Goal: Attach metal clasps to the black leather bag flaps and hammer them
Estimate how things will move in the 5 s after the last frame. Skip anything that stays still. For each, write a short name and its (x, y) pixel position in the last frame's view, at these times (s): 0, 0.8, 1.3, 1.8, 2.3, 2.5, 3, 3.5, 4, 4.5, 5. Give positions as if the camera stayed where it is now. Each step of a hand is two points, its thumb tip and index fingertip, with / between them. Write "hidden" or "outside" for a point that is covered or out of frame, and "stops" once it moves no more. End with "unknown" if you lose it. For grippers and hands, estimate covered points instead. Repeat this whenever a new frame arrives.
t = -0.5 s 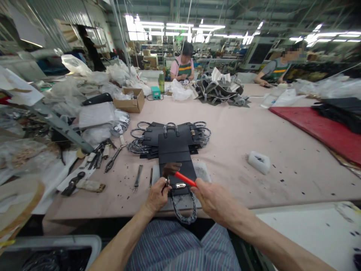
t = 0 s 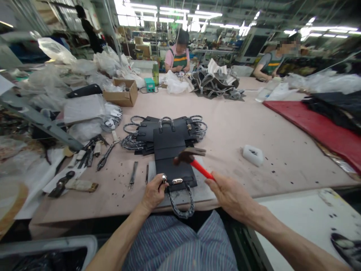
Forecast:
red-handled claw hammer: (210, 178) (231, 187) (231, 187) (231, 187) (231, 187) (231, 187) (231, 187) (231, 187) (233, 186) (246, 175) (240, 180)
black leather bag panel with handles: (172, 156) (173, 154) (175, 155) (174, 155) (177, 155) (177, 154) (180, 154) (179, 156) (174, 156) stops
metal punch with wide taped body: (164, 179) (155, 173) (155, 173) (185, 174) (188, 176) (189, 176) (188, 178) (192, 175) (193, 175) stops
left hand: (164, 184)/(167, 182) (160, 178)/(161, 177) (162, 177)/(161, 174) (188, 178)/(188, 176) (189, 180)/(189, 178) (190, 180)/(190, 178) (189, 181)/(190, 179) (190, 179)/(192, 178) (191, 180)/(194, 178) stops
right hand: (205, 181)/(211, 188) (191, 184)/(187, 177) (195, 186)/(192, 176) (197, 187)/(194, 178) (198, 187)/(194, 178) (198, 187)/(194, 178) (198, 186)/(195, 178) (210, 182)/(210, 174) (229, 178)/(229, 185) (246, 178)/(251, 188) (234, 179)/(237, 189)

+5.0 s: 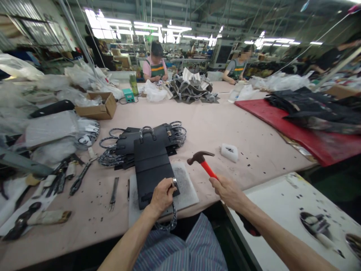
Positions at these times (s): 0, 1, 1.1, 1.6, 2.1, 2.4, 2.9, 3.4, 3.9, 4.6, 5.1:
metal punch with wide taped body: (174, 184) (126, 175) (109, 178) (95, 192) stops
two-pronged steel punch: (114, 193) (114, 193) (114, 193) (114, 193) (114, 193) (114, 193) (114, 193) (114, 193) (115, 186) (136, 185) (145, 189)
left hand: (173, 187)/(176, 186) (132, 173)/(130, 178) (116, 182)/(112, 189) (134, 189)/(133, 191) (147, 198)/(151, 200) (142, 200)/(152, 198) (138, 203)/(151, 202) (141, 206)/(152, 202) (117, 192)/(113, 195) (142, 187)/(141, 186) (152, 191)/(151, 189)
right hand: (210, 178)/(214, 188) (176, 194)/(173, 182) (176, 194)/(173, 183) (177, 194)/(173, 184) (171, 189)/(170, 189) (168, 191)/(167, 191) (174, 194)/(172, 196) (175, 206)/(166, 193) (177, 194)/(169, 186) stops

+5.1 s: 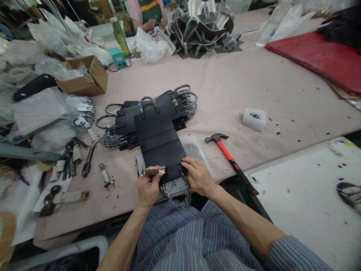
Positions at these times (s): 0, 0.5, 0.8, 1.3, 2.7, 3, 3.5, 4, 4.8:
two-pronged steel punch: (153, 172) (158, 174) (161, 171) (162, 171) (162, 171) (163, 172) (165, 178) (146, 162) (160, 168)
left hand: (160, 172)/(160, 170) (163, 174)/(163, 172) (165, 172)/(166, 170) (166, 173)/(169, 170) (167, 173)/(168, 170) (167, 174)/(168, 170) (165, 175)/(166, 172) (156, 167)/(156, 166) (166, 170)/(167, 168)
right hand: (190, 173)/(180, 164) (190, 172)/(181, 165) (190, 172)/(181, 164) (226, 167)/(227, 164) (219, 154)/(219, 155) (190, 167)/(183, 158) stops

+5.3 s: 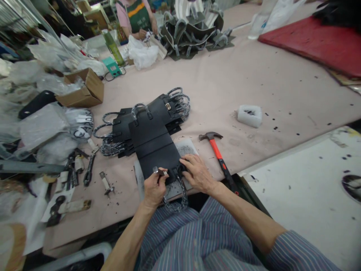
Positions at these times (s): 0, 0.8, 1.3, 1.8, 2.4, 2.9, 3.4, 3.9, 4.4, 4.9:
red-handled claw hammer: (220, 158) (216, 150) (247, 149) (222, 153) (223, 158) stops
two-pronged steel punch: (160, 172) (163, 171) (163, 170) (162, 172) (134, 165) (118, 173) (118, 177) stops
thin dark hole punch: (135, 175) (135, 175) (135, 175) (135, 175) (135, 175) (135, 175) (135, 175) (137, 174) (129, 174) (157, 170)
left hand: (165, 175)/(167, 172) (166, 176)/(168, 173) (166, 175)/(168, 173) (166, 176)/(168, 173) (142, 165)/(144, 166) (122, 180)/(122, 177) (128, 181)/(131, 178) (132, 175)/(133, 176) (131, 178)/(129, 180) (157, 170)/(155, 169)
right hand: (186, 171)/(180, 161) (209, 153)/(211, 162) (205, 174)/(206, 179) (216, 154)/(217, 159) (183, 171)/(175, 166) stops

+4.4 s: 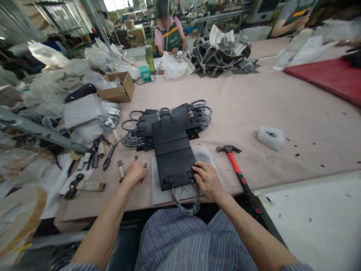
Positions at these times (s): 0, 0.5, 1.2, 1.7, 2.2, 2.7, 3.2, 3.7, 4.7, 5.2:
thin dark hole punch: (144, 168) (175, 168) (176, 171) (176, 171) (177, 169) (177, 169) (178, 172) (180, 173) (180, 174) (176, 169)
left hand: (146, 171)/(144, 173) (177, 168)/(173, 167) (178, 170)/(176, 170) (177, 171)/(176, 170) (179, 171)/(179, 172) (179, 171)/(179, 172) (180, 174)/(182, 175) (180, 175)/(183, 175) (180, 176)/(183, 175) (176, 168)/(177, 169)
right hand: (197, 175)/(192, 169) (198, 174)/(193, 169) (198, 174)/(194, 168) (198, 174)/(194, 169) (198, 174)/(194, 169) (197, 174)/(194, 170) (235, 174)/(236, 169) (229, 165)/(230, 174) (238, 168)/(238, 176) (193, 176)/(189, 169)

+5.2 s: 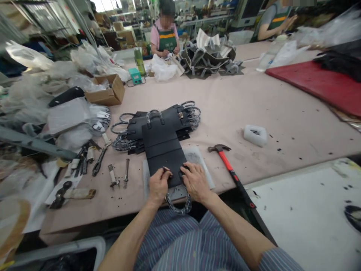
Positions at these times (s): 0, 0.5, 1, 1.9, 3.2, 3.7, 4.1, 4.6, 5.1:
black leather bag panel with handles: (164, 151) (164, 151) (164, 153) hidden outside hidden hidden hidden hidden
thin dark hole punch: (167, 170) (139, 168) (137, 175) (137, 175) (137, 175) (137, 175) (137, 175) (137, 175) hidden
left hand: (167, 169)/(168, 170) (137, 171)/(135, 170) (155, 179)/(158, 176) unknown

